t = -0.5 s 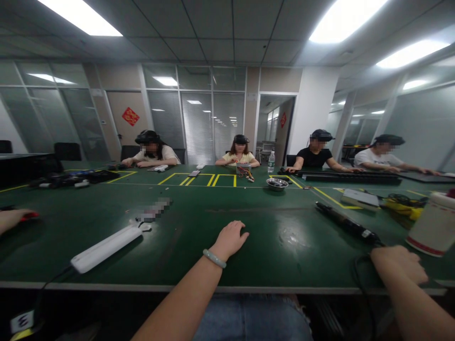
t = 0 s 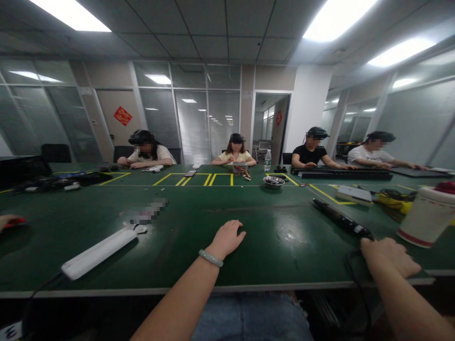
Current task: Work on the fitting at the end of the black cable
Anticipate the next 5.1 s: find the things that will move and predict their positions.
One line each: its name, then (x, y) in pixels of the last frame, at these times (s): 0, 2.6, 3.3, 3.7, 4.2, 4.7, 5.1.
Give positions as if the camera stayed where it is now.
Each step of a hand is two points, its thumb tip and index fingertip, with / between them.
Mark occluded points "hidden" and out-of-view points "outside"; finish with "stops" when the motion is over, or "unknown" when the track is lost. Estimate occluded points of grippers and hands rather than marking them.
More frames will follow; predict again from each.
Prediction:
black and brown electric screwdriver: (341, 219) (297, 220) (212, 230) (213, 231) (211, 230) (211, 220) (211, 224)
black cable with metal connector: (352, 267) (325, 262) (281, 264) (285, 268) (282, 264) (272, 251) (276, 258)
left hand: (245, 233)/(243, 225) (244, 229)/(242, 221) (239, 220)/(238, 222) (248, 234)/(244, 227) (245, 228)/(242, 221) (241, 220)/(239, 212) (243, 229)/(241, 220)
right hand: (367, 237)/(387, 243) (294, 225)/(304, 237) (242, 240)/(241, 223) (265, 251)/(264, 242) (252, 238)/(254, 242) (248, 219)/(250, 224) (250, 228)/(250, 231)

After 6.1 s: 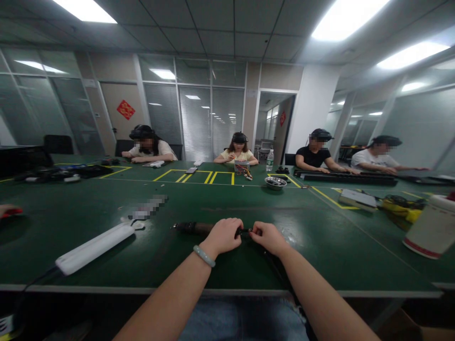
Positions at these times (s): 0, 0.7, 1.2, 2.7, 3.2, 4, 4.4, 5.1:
right hand: (251, 235)/(255, 238) (253, 221)/(254, 225) (251, 236)/(247, 235) stops

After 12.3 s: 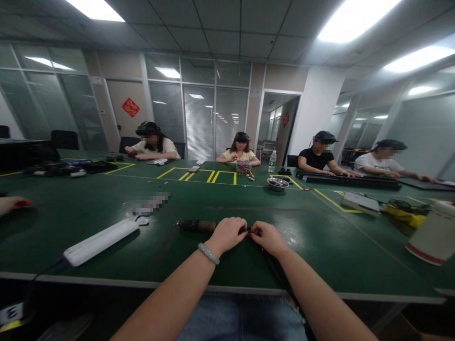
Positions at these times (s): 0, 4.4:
left hand: (246, 234)/(245, 230) (252, 235)/(252, 218)

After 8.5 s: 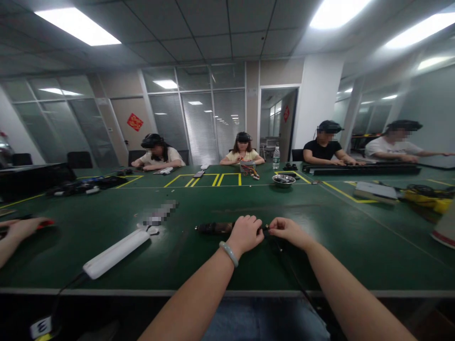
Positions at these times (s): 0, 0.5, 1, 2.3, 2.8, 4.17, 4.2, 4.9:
left hand: (264, 231)/(261, 230) (199, 202)/(192, 199) (195, 195)/(182, 191) (258, 231)/(259, 226) (259, 233)/(256, 225) (255, 232)/(259, 230) stops

